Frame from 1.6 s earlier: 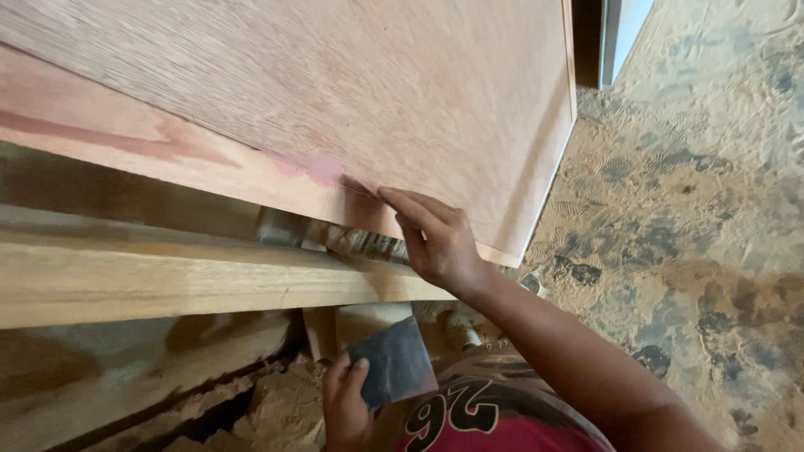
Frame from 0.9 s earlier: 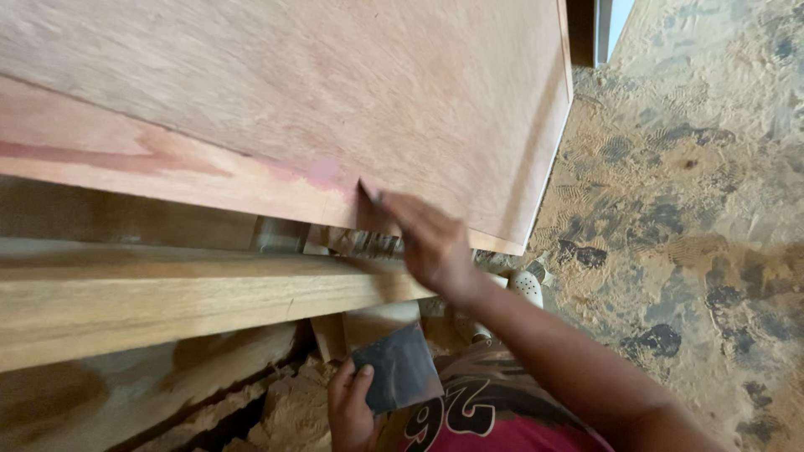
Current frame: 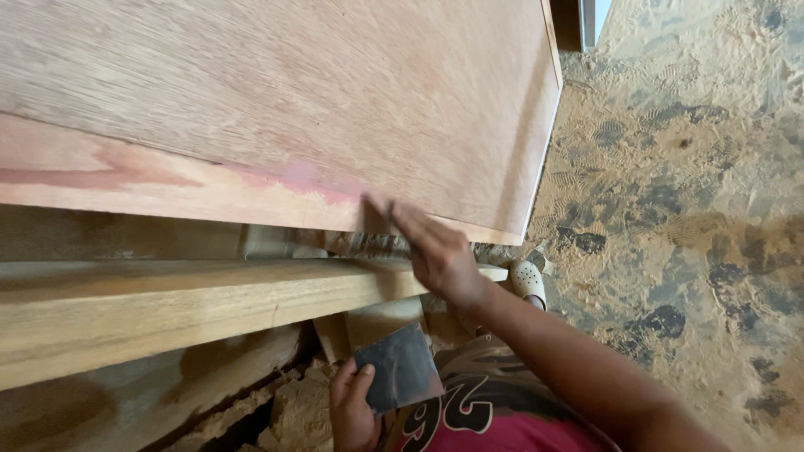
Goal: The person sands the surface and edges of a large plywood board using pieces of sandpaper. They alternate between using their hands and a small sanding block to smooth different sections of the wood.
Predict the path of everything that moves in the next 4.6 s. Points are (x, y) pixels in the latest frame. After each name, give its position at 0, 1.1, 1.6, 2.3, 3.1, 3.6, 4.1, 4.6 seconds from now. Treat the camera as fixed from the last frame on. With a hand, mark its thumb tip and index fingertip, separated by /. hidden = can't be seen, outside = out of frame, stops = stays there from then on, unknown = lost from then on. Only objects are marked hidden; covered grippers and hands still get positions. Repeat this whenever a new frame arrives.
dark metal scraper blade: (398, 368) (456, 278) (482, 272) (448, 280) (411, 362) (413, 355) (419, 352) (441, 346)
metal scraper blade with pink putty edge: (386, 213) (540, 282) (575, 252) (529, 290) (381, 213) (374, 210) (339, 178) (289, 124)
left hand: (367, 365)/(378, 352) (431, 286)/(445, 278) (451, 267)/(468, 268) (424, 285)/(438, 283) (384, 365)/(395, 355) (388, 356)/(398, 350) (394, 352)/(404, 340) (418, 355)/(426, 342)
right hand: (410, 228)/(387, 208) (554, 294)/(552, 263) (589, 257)/(566, 238) (583, 276)/(535, 293) (393, 221)/(376, 198) (413, 228)/(383, 199) (355, 177)/(325, 166) (319, 151)/(271, 152)

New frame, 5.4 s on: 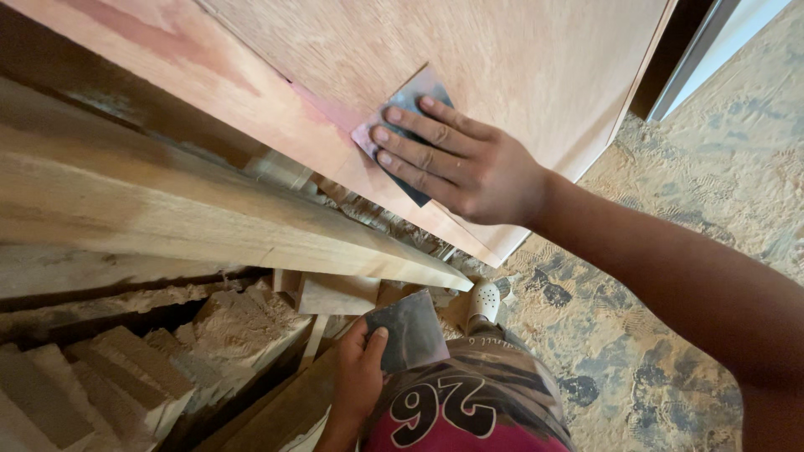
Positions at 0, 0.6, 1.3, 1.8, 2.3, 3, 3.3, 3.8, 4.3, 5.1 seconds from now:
dark metal scraper blade: (406, 331) (409, 329) (415, 321) (435, 272) (425, 278) (360, 321) (354, 330) (348, 332) (355, 330) (393, 291)
metal scraper blade with pink putty edge: (404, 129) (437, 168) (489, 219) (493, 286) (487, 297) (351, 123) (300, 198) (357, 220) (428, 180) (501, 258)
left hand: (383, 330)/(395, 323) (386, 326)/(399, 321) (392, 318)/(403, 313) (401, 272)/(410, 267) (389, 280)/(398, 276) (323, 326)/(337, 308) (321, 330)/(335, 309) (313, 333)/(329, 314) (325, 330)/(338, 316) (362, 295)/(375, 287)
right hand: (414, 170)/(381, 154) (442, 203)/(416, 186) (495, 231)/(475, 209) (517, 312)/(502, 286) (522, 309)/(501, 288) (396, 161)/(373, 108) (373, 225)/(315, 186) (417, 203)/(388, 182) (448, 207)/(437, 183) (505, 271)/(502, 240)

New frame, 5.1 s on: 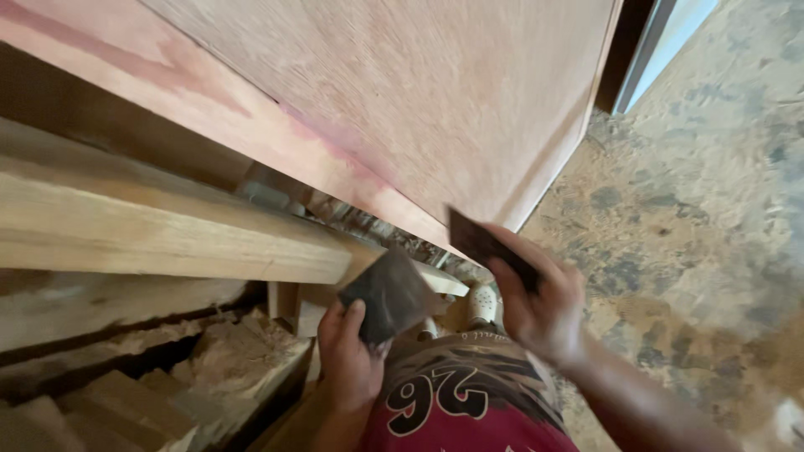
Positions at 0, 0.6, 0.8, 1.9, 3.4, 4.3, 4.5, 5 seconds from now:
dark metal scraper blade: (389, 296) (425, 283) (395, 290) (361, 343) (529, 327) (376, 353) (358, 349) (545, 313)
metal scraper blade with pink putty edge: (487, 249) (468, 282) (469, 302) (407, 195) (596, 368) (392, 243) (424, 201) (613, 293)
left hand: (360, 303)/(372, 294) (402, 285)/(416, 277) (371, 299)/(382, 295) (333, 342)/(346, 329) (504, 313)/(513, 316) (344, 369)/(351, 354) (327, 361)/(337, 347) (526, 288)/(533, 287)
right hand: (494, 261)/(487, 231) (519, 277)/(472, 280) (502, 284)/(472, 290) (416, 218)/(405, 198) (603, 400)/(612, 380) (417, 258)/(401, 234) (432, 227)/(429, 207) (641, 276)/(622, 271)

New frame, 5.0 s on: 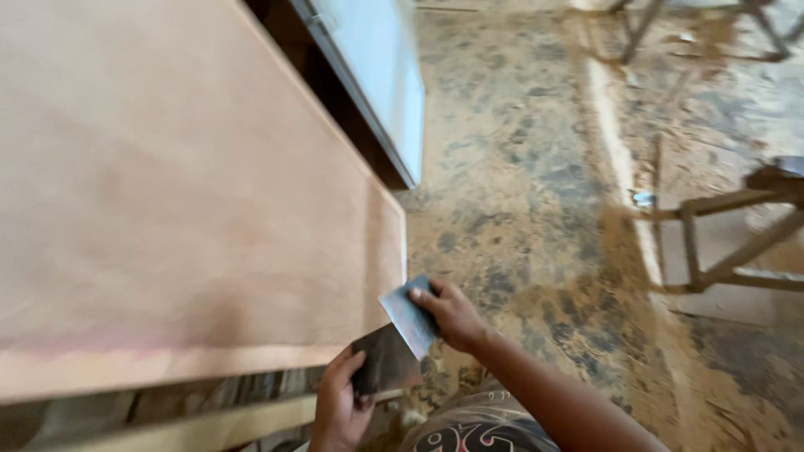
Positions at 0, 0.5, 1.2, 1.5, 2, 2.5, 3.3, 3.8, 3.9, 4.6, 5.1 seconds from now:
dark metal scraper blade: (384, 360) (403, 295) outside (282, 406) (490, 254) (580, 152) (704, 62) (778, 163) outside outside outside
metal scraper blade with pink putty edge: (411, 314) (444, 255) (233, 372) (270, 331) (549, 236) (624, 203) (741, 88) (778, 163) outside outside outside
left hand: (357, 352)/(365, 347) (378, 289)/(388, 283) outside (248, 415)/(258, 399) (468, 245)/(476, 235) (569, 141)/(574, 146) (701, 49)/(706, 54) (762, 117)/(755, 124) (765, 108)/(757, 116) outside/(759, 10) outside
right hand: (415, 291)/(408, 295) (443, 243)/(442, 235) (244, 368)/(228, 359) (289, 330)/(281, 325) (557, 221)/(550, 222) (646, 187)/(636, 191) (764, 81)/(759, 84) (790, 167)/(787, 174) outside outside outside

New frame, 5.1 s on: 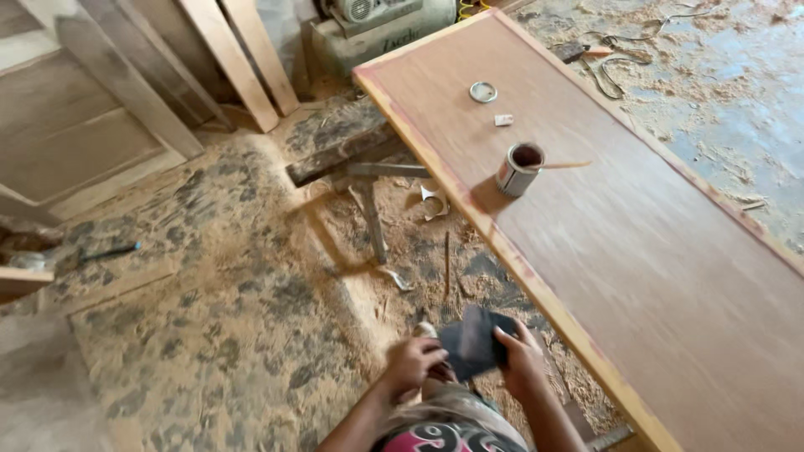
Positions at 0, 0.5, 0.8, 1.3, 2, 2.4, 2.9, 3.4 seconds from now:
dark metal scraper blade: (462, 350) (444, 233) (427, 222) (394, 208) (368, 169) (353, 181) (356, 162) (362, 146)
metal scraper blade with pink putty edge: (489, 336) (446, 232) (427, 222) (394, 208) (368, 169) (353, 181) (356, 162) (362, 146)
small white box: (504, 121) (504, 121) (504, 121) (504, 121) (499, 116) (469, 135) hidden hidden
round metal can lid: (482, 92) (482, 92) (482, 92) (482, 92) (482, 92) (482, 92) (478, 92) (524, 145)
left hand: (439, 353)/(438, 352) (435, 243)/(436, 243) (421, 229)/(421, 229) (390, 209)/(392, 212) (362, 168)/(363, 171) (349, 181)/(350, 187) (352, 162)/(353, 167) (358, 146)/(358, 149)
right hand: (496, 328)/(495, 318) (449, 243)/(458, 242) (441, 230)/(449, 226) (412, 210)/(416, 209) (485, 114)/(491, 108) (466, 131)/(470, 125) (473, 89)/(483, 66) (524, 134)/(529, 126)

